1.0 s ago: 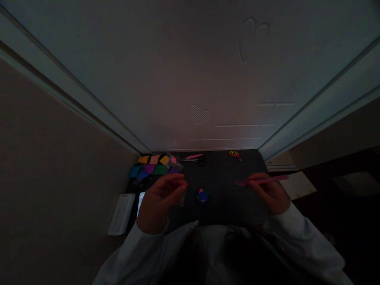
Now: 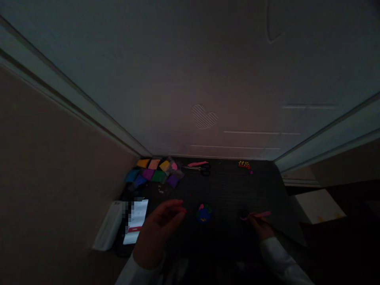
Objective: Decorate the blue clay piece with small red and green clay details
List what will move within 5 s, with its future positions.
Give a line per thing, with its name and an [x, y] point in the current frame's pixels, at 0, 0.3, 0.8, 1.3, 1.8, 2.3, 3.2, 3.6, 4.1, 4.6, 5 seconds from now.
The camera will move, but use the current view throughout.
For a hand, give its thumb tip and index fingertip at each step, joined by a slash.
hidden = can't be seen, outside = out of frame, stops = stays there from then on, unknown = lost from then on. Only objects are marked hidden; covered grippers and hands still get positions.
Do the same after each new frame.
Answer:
pink tweezers: [256, 215] [263, 220] [270, 229] outside [241, 219] [224, 215] [215, 220] [229, 210] [223, 194] [218, 203] [218, 203]
tiny red clay piece: [185, 211] [181, 219] [175, 283] outside [187, 224] [203, 212] [205, 215] [204, 212] [203, 211] [206, 215] [208, 217]
left hand: [183, 213]/[180, 204] [181, 221]/[178, 211] outside/[169, 268] outside [186, 226]/[183, 216] [201, 213]/[202, 205] [202, 217]/[205, 209] [202, 213]/[203, 205] [202, 212]/[202, 204] [204, 215]/[205, 207] [205, 218]/[207, 210]
right hand: [250, 214]/[248, 212] [254, 217]/[255, 218] [261, 222]/[258, 218] [300, 278]/[290, 266] [231, 217]/[233, 212] [218, 216]/[216, 213] [212, 222]/[212, 221] [224, 211]/[222, 213] [225, 199]/[223, 190] [211, 217]/[210, 212] [211, 219]/[209, 217]

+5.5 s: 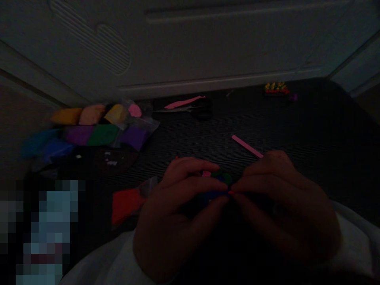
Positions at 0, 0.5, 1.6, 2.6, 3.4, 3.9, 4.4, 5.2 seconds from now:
left hand: [217, 197]/[226, 189] [216, 195]/[227, 193] [214, 194]/[223, 192] [214, 195]/[221, 191] [218, 197]/[224, 191] [217, 199]/[229, 195] stops
right hand: [238, 195]/[234, 193] [237, 196]/[234, 195] [236, 199]/[233, 198] [237, 200]/[232, 198] [237, 201]/[233, 198] [238, 200]/[233, 200] [238, 200]/[234, 197] [241, 203]/[238, 200]

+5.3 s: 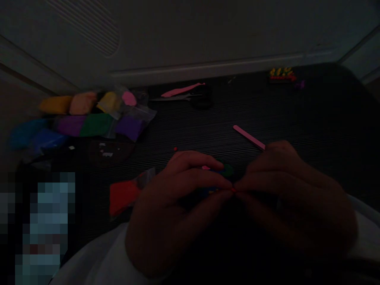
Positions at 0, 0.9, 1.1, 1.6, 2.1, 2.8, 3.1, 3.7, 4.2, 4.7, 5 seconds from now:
tiny red clay piece: [233, 189] [233, 190] [233, 190] [234, 189] [233, 189] [232, 189] [232, 190] [198, 180] [197, 180] stops
left hand: [219, 193]/[231, 190] [220, 193]/[231, 190] [219, 192]/[231, 188] [220, 194]/[232, 190] [219, 193]/[232, 190] [217, 192]/[231, 185] [217, 192]/[231, 186] [142, 137]/[141, 138] stops
right hand: [243, 194]/[237, 192] [242, 193]/[238, 193] [241, 192]/[238, 191] [242, 190]/[239, 189] [241, 192]/[238, 192] [243, 192]/[240, 189] [242, 193]/[239, 192] [214, 179]/[214, 177] [214, 178]/[216, 176] [253, 146]/[258, 132] [257, 150]/[267, 146]

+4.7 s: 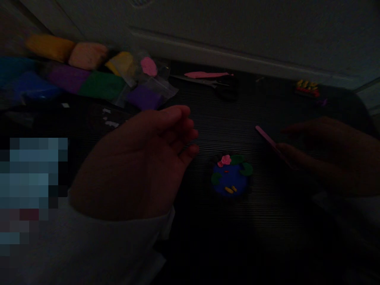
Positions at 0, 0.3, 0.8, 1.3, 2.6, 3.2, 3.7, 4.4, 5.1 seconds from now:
pink tweezers: [275, 147] [275, 147] [344, 122] [326, 136] [306, 136] [277, 142] [274, 137] stops
tiny red clay piece: [226, 172] [226, 172] [226, 172] [226, 172] hidden [244, 172] [248, 163] [259, 174] [267, 179]
left hand: [174, 113]/[178, 113] [177, 111]/[179, 112] [180, 114]/[183, 113] [222, 171]/[223, 165] [230, 177]/[227, 171] [231, 175]/[236, 172] [230, 165]/[237, 161] [236, 176]/[245, 171] [236, 180]/[252, 175]
right hand: [280, 149]/[281, 137] [275, 155]/[281, 153] [308, 136]/[313, 118] [289, 136]/[300, 132] [276, 137]/[281, 128] [268, 149]/[272, 138] [278, 153]/[272, 146] [258, 182]/[251, 171] [264, 188]/[262, 182]

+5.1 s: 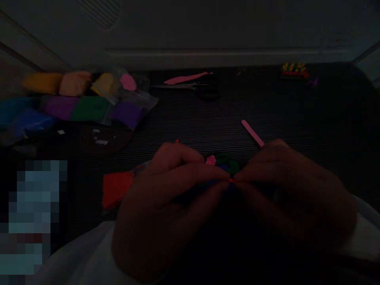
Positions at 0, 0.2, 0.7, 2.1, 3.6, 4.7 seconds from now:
tiny red clay piece: [231, 180] [231, 181] [232, 183] [233, 186] stops
left hand: [212, 182]/[227, 175] [213, 183]/[227, 178] [215, 185]/[230, 180] [217, 186]/[229, 183] [215, 188]/[229, 184] [215, 185]/[227, 181]
right hand: [240, 187]/[236, 181] [240, 189]/[236, 181] [238, 188]/[235, 183] [239, 191]/[237, 190] stops

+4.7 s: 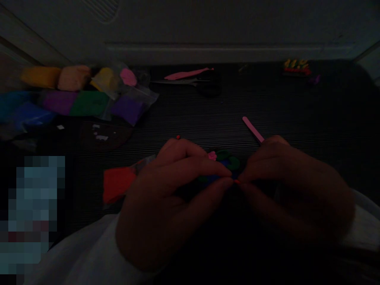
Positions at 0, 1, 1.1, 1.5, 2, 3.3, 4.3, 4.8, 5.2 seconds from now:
tiny red clay piece: [236, 181] [237, 183] [237, 183] [236, 182] [236, 182] [209, 167] stops
left hand: [216, 180]/[228, 176] [219, 183]/[233, 183] [221, 184]/[233, 182] [222, 181]/[231, 181] [225, 182]/[233, 181] [192, 157]/[194, 156] [199, 159]/[198, 158] [193, 158]/[194, 157] [193, 160]/[196, 157]
right hand: [244, 185]/[240, 185] [244, 184]/[242, 183] [245, 184]/[240, 183] [244, 185]/[241, 182] [243, 185]/[241, 182] [218, 169]/[215, 165] [217, 170]/[216, 167] [251, 143]/[250, 137] [256, 146]/[262, 144]

